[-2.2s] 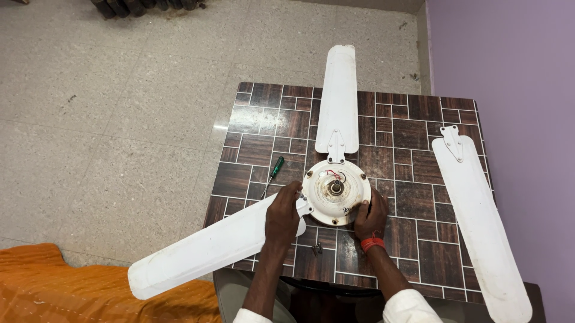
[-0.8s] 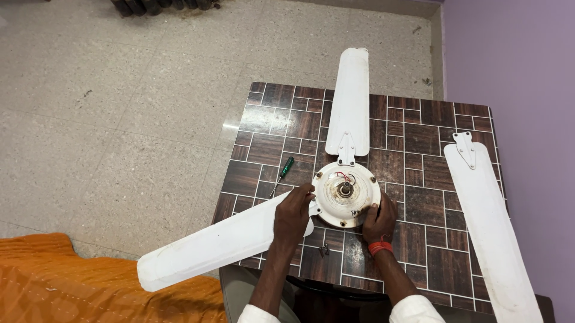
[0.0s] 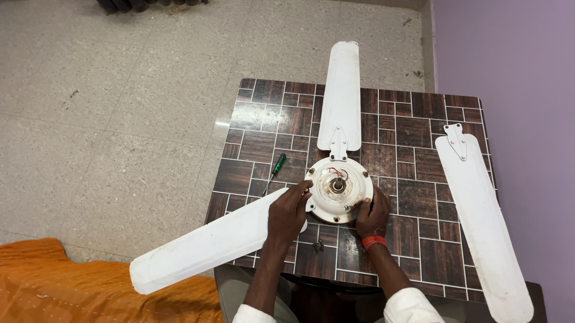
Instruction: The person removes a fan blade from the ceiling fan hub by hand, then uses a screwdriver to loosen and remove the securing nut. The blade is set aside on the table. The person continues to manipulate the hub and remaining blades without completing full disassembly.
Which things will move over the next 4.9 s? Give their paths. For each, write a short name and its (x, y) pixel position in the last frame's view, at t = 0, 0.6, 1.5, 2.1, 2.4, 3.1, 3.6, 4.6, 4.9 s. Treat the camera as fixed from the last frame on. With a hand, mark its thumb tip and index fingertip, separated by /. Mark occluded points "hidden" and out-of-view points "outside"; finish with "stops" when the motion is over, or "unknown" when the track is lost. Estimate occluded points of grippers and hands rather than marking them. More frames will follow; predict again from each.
left hand: (309, 194)/(310, 181) (299, 194)/(305, 175) (305, 193)/(307, 180) (309, 193)/(303, 183) (311, 192)/(304, 171) (306, 190)/(309, 174) (304, 191)/(307, 175) (308, 190)/(302, 179) (309, 190)/(301, 180)

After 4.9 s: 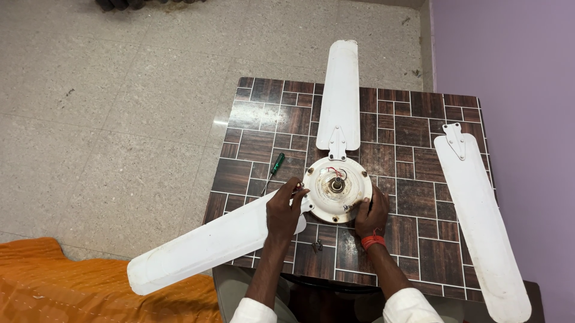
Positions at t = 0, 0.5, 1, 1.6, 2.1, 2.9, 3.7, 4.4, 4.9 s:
left hand: (307, 191)/(299, 181) (308, 190)/(299, 181) (309, 190)/(300, 182) (308, 190)/(300, 182) (309, 189)/(300, 182) (309, 190)/(305, 168) (303, 193)/(304, 175) (309, 191)/(300, 178) (309, 192)/(293, 182)

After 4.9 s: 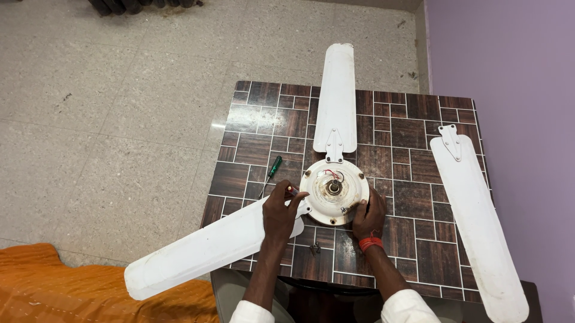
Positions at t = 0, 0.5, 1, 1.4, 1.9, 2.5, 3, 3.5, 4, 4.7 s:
left hand: (307, 193)/(290, 184) (308, 194)/(293, 184) (308, 196)/(295, 172) (302, 200)/(296, 182) (299, 201)/(295, 182) (303, 197)/(298, 185) (306, 192)/(295, 181) (310, 194)/(294, 185) (307, 192)/(297, 175) (306, 191)/(299, 177)

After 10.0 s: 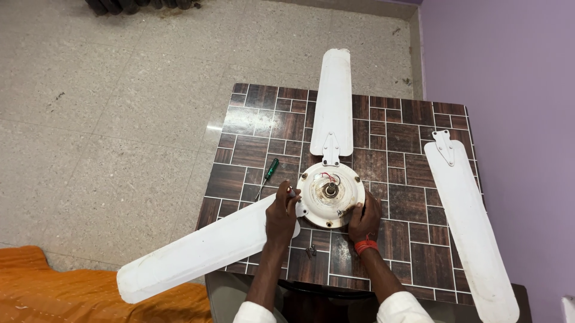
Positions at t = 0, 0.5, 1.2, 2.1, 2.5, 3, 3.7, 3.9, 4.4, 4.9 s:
left hand: (295, 197)/(287, 180) (297, 198)/(287, 173) (306, 194)/(305, 178) (291, 195)/(288, 192) (292, 195)/(285, 194) (295, 194)/(292, 196) (289, 190)/(282, 192) (287, 195)/(282, 193) (294, 200)/(290, 200) (300, 196)/(295, 194)

